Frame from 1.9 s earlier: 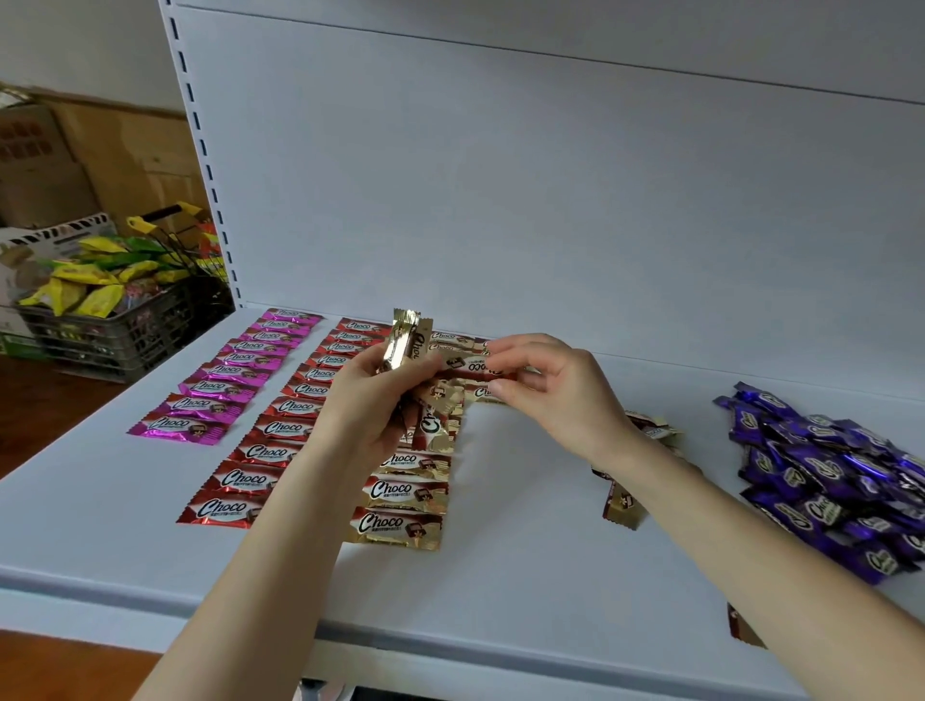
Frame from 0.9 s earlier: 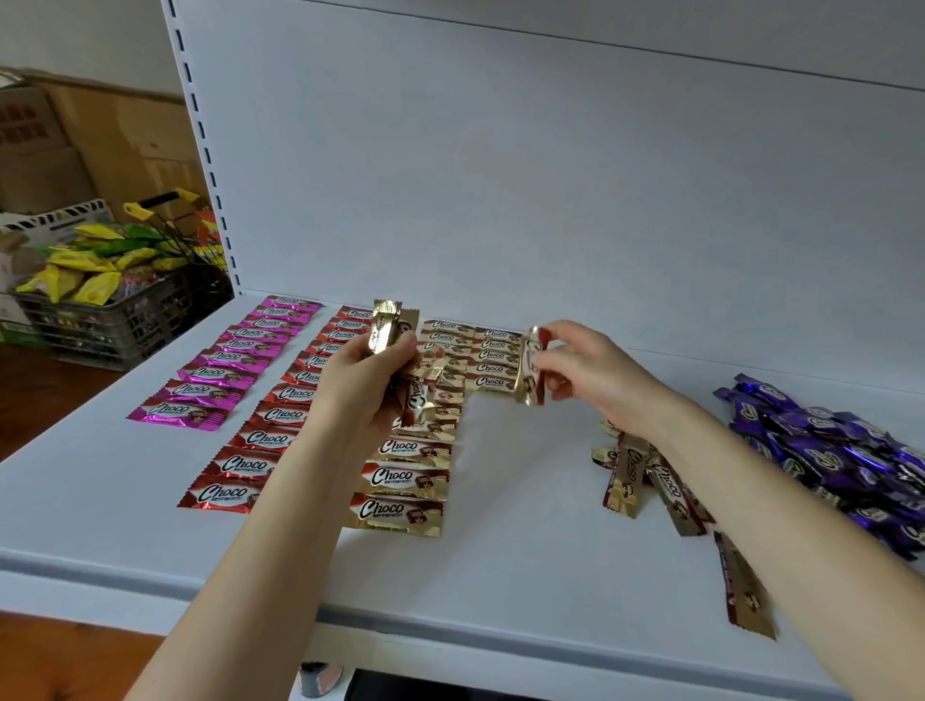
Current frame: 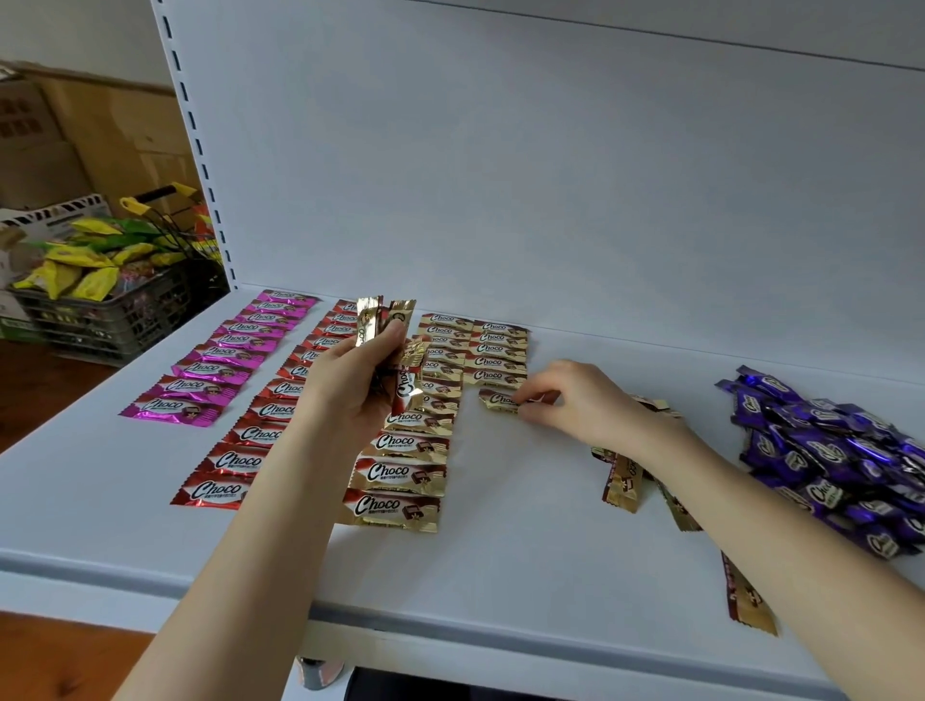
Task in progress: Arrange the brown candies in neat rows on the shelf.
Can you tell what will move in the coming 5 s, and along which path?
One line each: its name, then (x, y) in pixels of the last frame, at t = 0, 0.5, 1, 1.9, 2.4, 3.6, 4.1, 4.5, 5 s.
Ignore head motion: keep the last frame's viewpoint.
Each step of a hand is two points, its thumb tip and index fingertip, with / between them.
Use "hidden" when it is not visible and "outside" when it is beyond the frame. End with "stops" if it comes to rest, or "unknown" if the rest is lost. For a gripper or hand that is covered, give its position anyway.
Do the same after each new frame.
bunch of gold-brown Choco candies: (389, 348) (390, 347) (390, 348) (429, 372) (429, 380) (413, 371) (409, 379) (403, 372) (401, 374)
gold-brown Choco candy: hidden (403, 320) (403, 318) (461, 339) (489, 351) (526, 396) (515, 448) (495, 415) (489, 413)
left hand: (405, 328)/(407, 334) (404, 331)/(402, 331) (405, 331)/(408, 329) (452, 358)/(450, 343) (461, 367)/(461, 357) (442, 340)/(441, 345) (432, 331)/(433, 340) (419, 324)/(427, 328) (418, 325)/(425, 329)
right hand: (516, 400)/(503, 388) (501, 392)/(486, 384) (505, 389)/(495, 382) (510, 326)/(503, 324) (511, 342)/(502, 338) (531, 377)/(518, 364) (512, 462)/(515, 449) (506, 418)/(494, 406) (507, 416)/(496, 404)

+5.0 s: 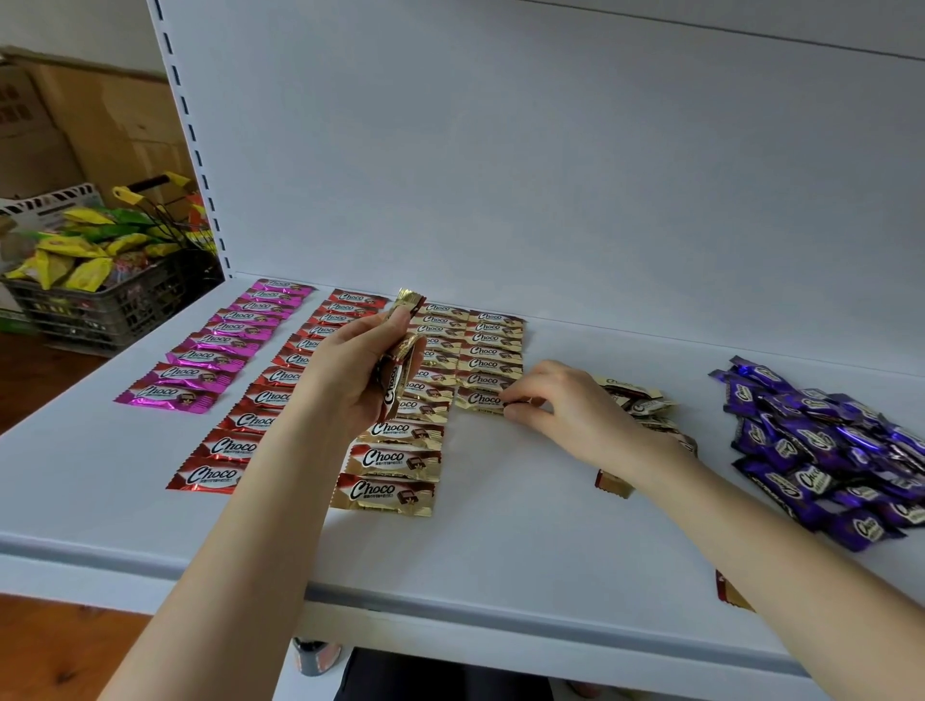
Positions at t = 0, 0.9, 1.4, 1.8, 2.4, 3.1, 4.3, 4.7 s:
bunch of gold-brown Choco candies: (396, 361) (405, 365) (426, 426) (404, 476) (378, 479) (356, 491) (346, 497) (349, 509)
gold-brown Choco candy: hidden hidden (501, 376) (522, 455) (533, 467) (493, 444) (487, 439) (494, 455)
left hand: (413, 312)/(420, 316) (423, 317)/(427, 321) (482, 364)/(491, 353) (464, 391)/(468, 399) (416, 387)/(428, 397) (385, 380)/(406, 404) (383, 414)/(387, 398) (392, 412)/(390, 392)
right hand: (502, 404)/(491, 392) (498, 397)/(487, 386) (495, 346)/(495, 353) (517, 387)/(520, 375) (545, 428)/(538, 404) (504, 425)/(493, 421) (507, 428)/(490, 418) (508, 416)/(492, 397)

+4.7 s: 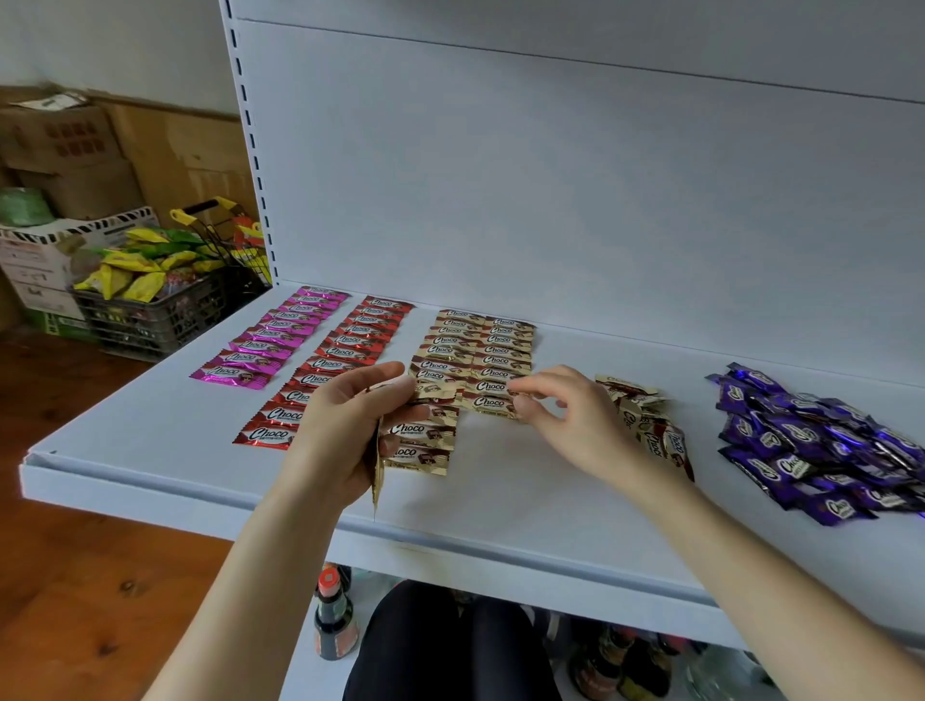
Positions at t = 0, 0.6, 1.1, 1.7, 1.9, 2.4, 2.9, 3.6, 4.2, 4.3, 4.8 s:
bunch of gold-brown Choco candies: (379, 460) (419, 475) (412, 494) (387, 481) (386, 479) (380, 480) (400, 469) (446, 428) hidden hidden hidden
gold-brown Choco candy: hidden (497, 386) (500, 408) (520, 446) (511, 441) (489, 419) stops
gold-brown Choco candy: hidden hidden hidden hidden hidden hidden hidden (480, 443) (496, 459) (501, 461) (521, 455)
gold-brown Choco candy: hidden hidden hidden hidden hidden hidden hidden hidden (430, 504) (432, 508) (375, 465)
left hand: (416, 383)/(415, 368) (455, 381)/(464, 398) (463, 406)/(472, 400) (414, 378)/(423, 386) (411, 378)/(422, 384) (402, 378)/(414, 385) (417, 374)/(422, 379) (428, 356)/(457, 368) (478, 418)/(484, 417) (482, 416)/(487, 411) (372, 412)/(388, 404)
right hand: (514, 398)/(500, 383) (510, 390)/(507, 367) (503, 429)/(498, 387) (519, 453)/(517, 431) (517, 442)/(505, 435) (497, 419)/(487, 411) (496, 419)/(487, 409) (486, 438)/(480, 446) (497, 450)/(489, 406) (501, 447)/(490, 401) (520, 460)/(537, 444)

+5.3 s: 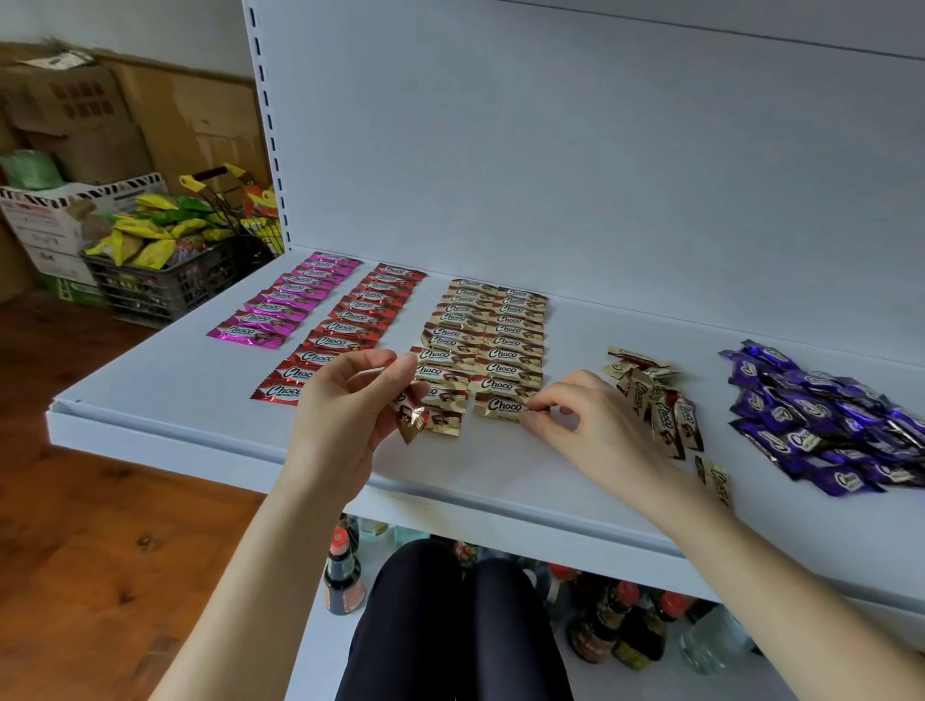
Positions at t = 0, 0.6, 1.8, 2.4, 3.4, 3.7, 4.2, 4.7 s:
gold-brown Choco candy: (406, 413) (412, 401) (486, 383) (503, 435) (496, 426) stops
left hand: (412, 358)/(403, 357) (393, 366)/(408, 354) (457, 378)/(453, 365) (440, 430)/(428, 409) (414, 447)/(405, 423) (414, 448)/(406, 422) (480, 427)/(457, 408) (710, 409)/(624, 356)
right hand: (521, 412)/(521, 405) (522, 409)/(512, 403) (511, 378)/(511, 361) (527, 442)/(517, 430) (511, 434)/(508, 425) (510, 435)/(508, 424) (609, 435)/(603, 437) (697, 482)/(736, 501)

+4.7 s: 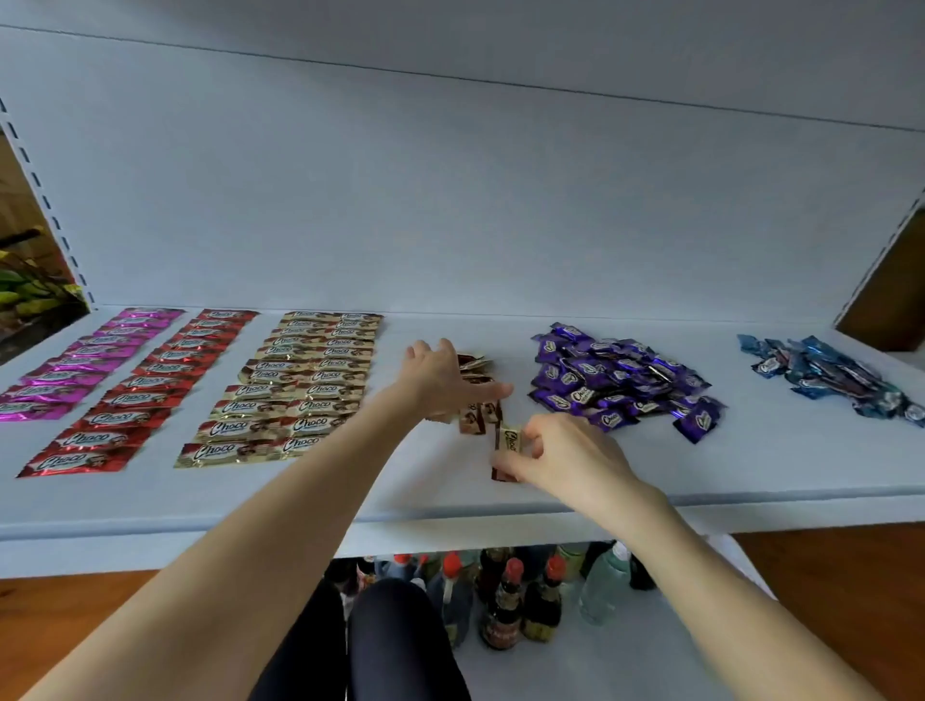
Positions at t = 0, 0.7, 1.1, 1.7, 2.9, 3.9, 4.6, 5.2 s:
bunch of gold-brown Choco candies: (471, 393) (472, 381) (449, 385) (425, 371) (315, 312) (302, 311) (328, 316) (337, 309)
gold-brown Choco candy: (506, 451) (536, 390) (526, 359) (487, 311) (408, 321) (399, 316) hidden hidden
gold-brown Choco candy: hidden hidden (429, 436) (410, 465) stops
gold-brown Choco candy: hidden hidden hidden hidden hidden hidden (357, 349) (372, 431)
left hand: (506, 386)/(442, 355) (478, 371)/(453, 360) (457, 370)/(444, 371) (441, 362)/(423, 370) (331, 304)/(316, 319) (319, 304)/(310, 315) (354, 313)/(345, 320) (361, 302)/(366, 304)
right hand: (487, 449)/(523, 457) (538, 392)/(543, 397) (527, 366)/(526, 366) (492, 330)/(497, 310) (423, 328)/(418, 336) (415, 321)/(406, 320) (343, 273)/(338, 270) (367, 278)/(366, 275)

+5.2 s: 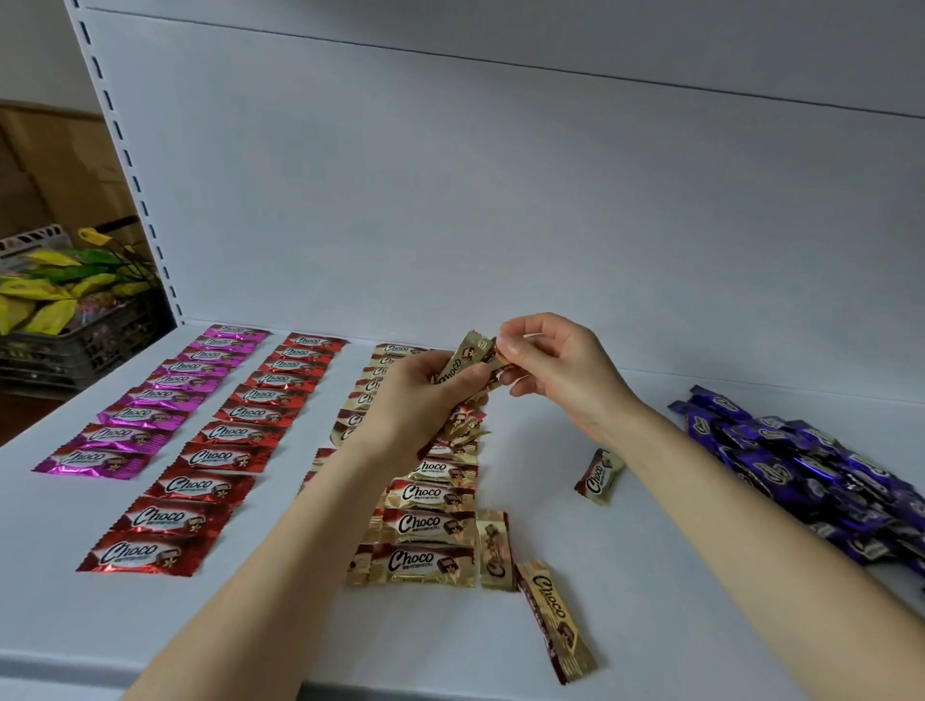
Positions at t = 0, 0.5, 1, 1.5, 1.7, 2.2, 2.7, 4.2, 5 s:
bunch of gold-brown Choco candies: (465, 383) (468, 385) (455, 375) (438, 365) (438, 365) (428, 362) (428, 360) (447, 358) (414, 354)
gold-brown Choco candy: (496, 549) (494, 560) (542, 420) (529, 387) (519, 399) (506, 385) stops
gold-brown Choco candy: (598, 474) (598, 474) (598, 474) (598, 474) (598, 474) (598, 474) (598, 474) (576, 470) (507, 393)
left hand: (488, 368)/(494, 371) (482, 376)/(485, 377) (469, 368)/(470, 371) (450, 354)/(453, 362) (450, 353)/(454, 360) (442, 351)/(447, 358) (443, 350)/(445, 356) (459, 349)/(461, 359) (422, 342)/(430, 354)
right hand: (497, 336)/(498, 332) (480, 535)/(476, 492) (557, 387)/(556, 393) (540, 395)/(537, 373) (528, 396)/(533, 385) (524, 388)/(510, 385) (523, 382)/(513, 373) (580, 450)/(582, 449) (513, 405)/(507, 388)

